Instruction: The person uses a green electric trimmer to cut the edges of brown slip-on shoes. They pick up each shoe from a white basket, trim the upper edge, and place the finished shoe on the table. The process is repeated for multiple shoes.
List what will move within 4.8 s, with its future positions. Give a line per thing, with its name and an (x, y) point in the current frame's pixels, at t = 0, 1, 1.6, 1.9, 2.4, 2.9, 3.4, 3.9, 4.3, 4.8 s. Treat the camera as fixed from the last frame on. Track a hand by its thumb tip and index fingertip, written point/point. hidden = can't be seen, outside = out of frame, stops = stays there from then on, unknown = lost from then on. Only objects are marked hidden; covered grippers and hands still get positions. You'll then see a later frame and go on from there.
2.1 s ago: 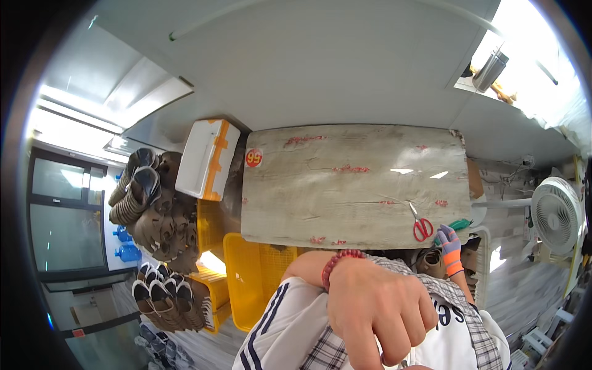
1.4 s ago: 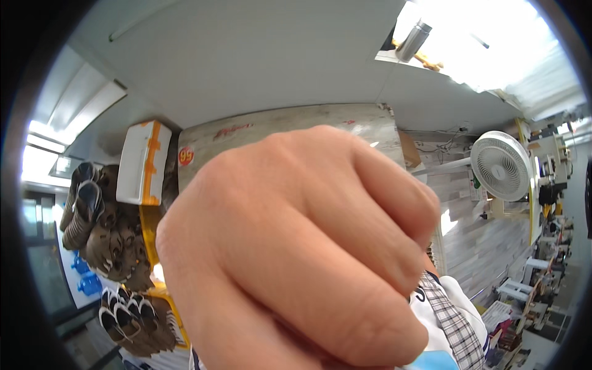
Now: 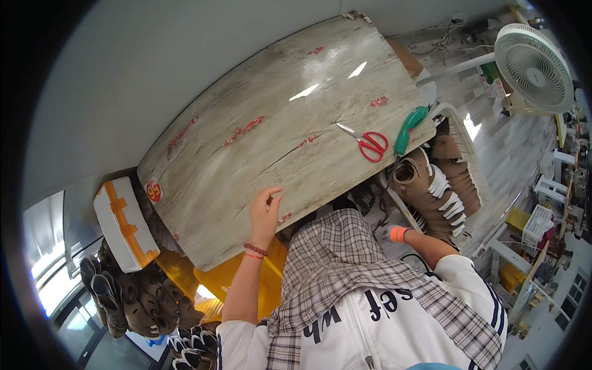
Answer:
left hand: (280, 199)/(279, 192) (295, 217)/(299, 198) (295, 216)/(300, 198) (297, 212)/(303, 193) (298, 206)/(300, 189) (365, 194)/(372, 188) (397, 190)/(407, 184) (395, 185)/(400, 173) (410, 191)/(408, 182) (410, 190)/(412, 180)
right hand: (386, 240)/(384, 238) (345, 241)/(345, 241) (345, 227)/(345, 227) (346, 213)/(347, 213) (346, 184)/(347, 186) (386, 203)/(382, 202) (420, 227)/(417, 226) (442, 245)/(439, 244) (441, 229)/(437, 228) (442, 230)/(433, 235)

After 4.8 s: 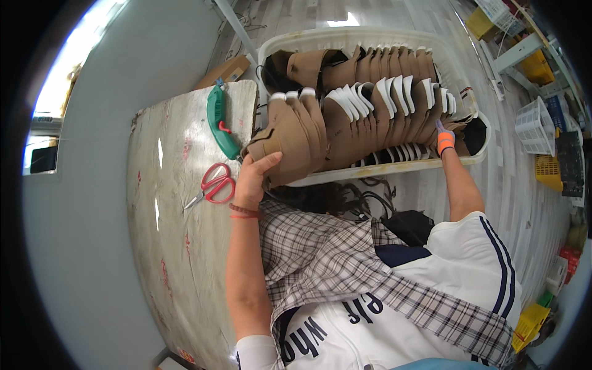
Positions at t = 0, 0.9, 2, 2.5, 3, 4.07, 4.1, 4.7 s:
green electric trimmer: (218, 122) (237, 96) (226, 271) (230, 284) (217, 297) (184, 284) (184, 284) (195, 234)
brown shoe upper: (279, 148) (193, 295) (217, 341) (217, 337) (211, 340) (193, 324) (193, 323) (150, 334)
brown shoe upper: (314, 129) (164, 278) (187, 328) (190, 323) (173, 333) (143, 307) (143, 306) (144, 340)
brown shoe upper: (301, 136) (178, 281) (202, 327) (205, 322) (192, 325) (164, 305) (164, 304) (164, 315)
left hand: (278, 153)/(277, 143) (202, 315)/(193, 303) (212, 365)/(206, 357) (211, 357)/(204, 347) (213, 362)/(201, 345) (238, 321)/(229, 318) (239, 320)/(229, 317) (173, 331)/(175, 338)
right hand: (435, 120)/(438, 135) (232, 111)/(240, 85) (253, 265)/(217, 252) (257, 280)/(222, 267) (245, 303)/(210, 287) (206, 301)/(191, 272) (205, 301)/(191, 272) (210, 251)/(205, 223)

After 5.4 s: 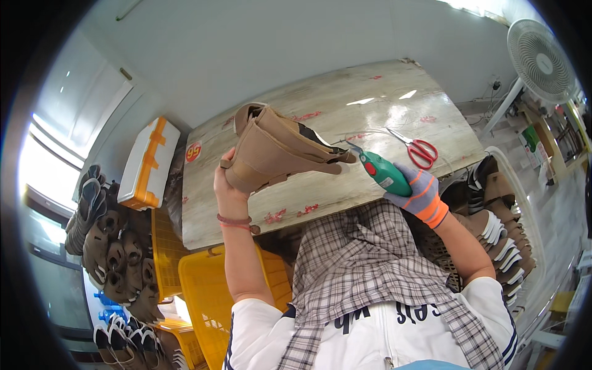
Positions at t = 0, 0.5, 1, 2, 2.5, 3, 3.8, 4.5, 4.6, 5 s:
green electric trimmer: (384, 174) (383, 179) (380, 171) (382, 147) (386, 171) (391, 172) (383, 161) (386, 172) (385, 171) (380, 163)
brown shoe upper: (268, 159) (287, 159) (302, 153) (314, 137) (298, 139) (255, 109) (254, 120) (303, 136) (308, 137) (316, 129)
brown shoe upper: (287, 136) (307, 139) (319, 128) (331, 98) (314, 110) hidden hidden (264, 111) stops
left hand: (228, 153)/(240, 143) (251, 153)/(263, 142) (269, 149)/(280, 136) (329, 185)/(327, 179) (315, 178)/(313, 171) (256, 118)/(250, 122) (215, 117)/(224, 109) (269, 127)/(279, 119) (272, 127)/(282, 118) (287, 131)/(292, 115)
right hand: (387, 196)/(397, 164) (385, 199)/(395, 170) (379, 195)/(386, 164) (377, 171)/(385, 154) (385, 191)/(393, 176) (389, 190)/(398, 175) (385, 183)/(396, 152) (388, 192)/(397, 161) (387, 191)/(396, 162) (381, 187)/(389, 155)

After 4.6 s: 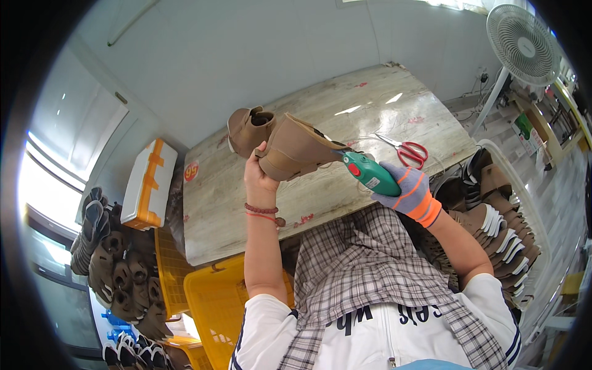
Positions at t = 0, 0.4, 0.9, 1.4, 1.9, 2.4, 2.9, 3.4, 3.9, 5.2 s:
green electric trimmer: (371, 175) (366, 168) (364, 161) (368, 153) (375, 144) (364, 159) (362, 151) stops
brown shoe upper: (296, 149) (301, 141) (304, 137) (305, 128) (312, 136) (258, 102) (242, 105) (237, 108) stops
left hand: (262, 142)/(271, 134) (275, 146)/(279, 130) (301, 157)/(298, 138) (323, 169)/(321, 163) (318, 185)/(320, 174) (260, 127)/(258, 129) (224, 125)/(218, 112) (236, 149)/(231, 137) (318, 193)/(318, 181) (445, 213)/(447, 208)
right hand: (376, 195)/(382, 165) (370, 191)/(375, 159) (363, 185)/(372, 156) (365, 177)/(374, 155) (373, 166)/(381, 150) (365, 174)/(377, 157) (383, 167)/(385, 152) (518, 272)/(522, 286) (482, 252)/(485, 262) (510, 270)/(509, 261)

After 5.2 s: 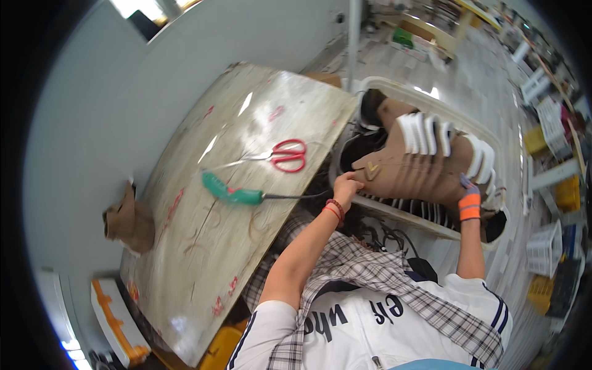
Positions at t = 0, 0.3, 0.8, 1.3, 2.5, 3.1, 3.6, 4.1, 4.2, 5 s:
green electric trimmer: (228, 192) (228, 192) (228, 192) (219, 190) (210, 271) (237, 286) (229, 299) (211, 282) (212, 282) (210, 268)
stack of brown shoe uppers: (430, 166) (402, 142) (175, 241) (157, 264) (123, 321) stops
brown shoe upper: (384, 168) (360, 158) (174, 291) (176, 307) (150, 337) (164, 309) (161, 314) (145, 325) (146, 321) (145, 300)
brown shoe upper: hidden hidden hidden (172, 286) (130, 302) (146, 271) (142, 274) (124, 286) (126, 281) (120, 249)
left hand: (363, 183)/(362, 176) (345, 207)/(339, 178) (194, 296)/(188, 287) (206, 299)/(199, 294) (136, 342)/(126, 330) (140, 307)/(136, 294) (143, 304)/(136, 285) (171, 308)/(158, 294) (177, 304)/(163, 293) (206, 284)/(202, 280)
right hand: (465, 183)/(459, 175) (461, 143)/(455, 136) (191, 146)/(203, 145) (244, 196)/(238, 172) (259, 247)/(230, 214) (280, 257)/(251, 225) (270, 271)/(244, 238) (251, 268)/(229, 228) (251, 268)/(229, 228) (246, 261)/(234, 218)

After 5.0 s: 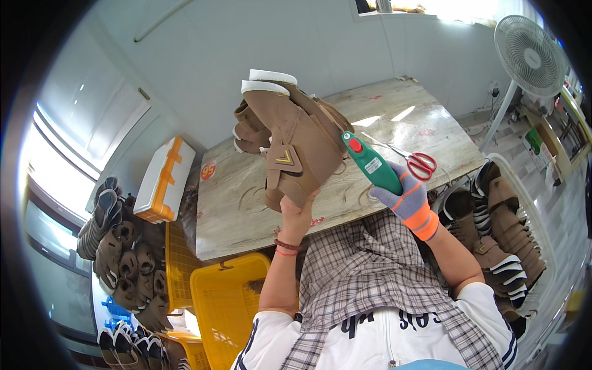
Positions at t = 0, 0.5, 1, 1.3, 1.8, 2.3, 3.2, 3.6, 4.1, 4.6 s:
green electric trimmer: (372, 165) (387, 153) (392, 176) (379, 182) (389, 189) (380, 180) (390, 155) (422, 163) (418, 176) (388, 198)
brown shoe upper: (294, 150) (287, 159) (207, 165) (259, 160) (302, 154) (315, 142) (333, 144) (235, 155) (213, 169) (213, 169)
brown shoe upper: (310, 109) (298, 106) (245, 178) (245, 178) (245, 178) (245, 178) (245, 178) (245, 178) (245, 178) hidden
brown shoe upper: (283, 194) (283, 194) (283, 194) (283, 194) (283, 194) (283, 194) (283, 194) (283, 194) (278, 186) (241, 191)
left hand: (316, 193)/(316, 188) (293, 211)/(294, 201) (217, 184)/(218, 190) (222, 154)/(231, 145) (263, 149)/(272, 140) (298, 161)/(295, 141) (334, 205)/(336, 202) (260, 190)/(254, 192) (270, 202)/(270, 201) (239, 205)/(237, 199)
right hand: (372, 192)/(382, 163) (386, 180)/(394, 161) (395, 197)/(405, 172) (386, 204)/(396, 171) (394, 211)/(405, 179) (381, 205)/(388, 176) (388, 180)/(393, 164) (419, 181)/(423, 171) (416, 193)/(421, 182) (392, 218)/(400, 191)

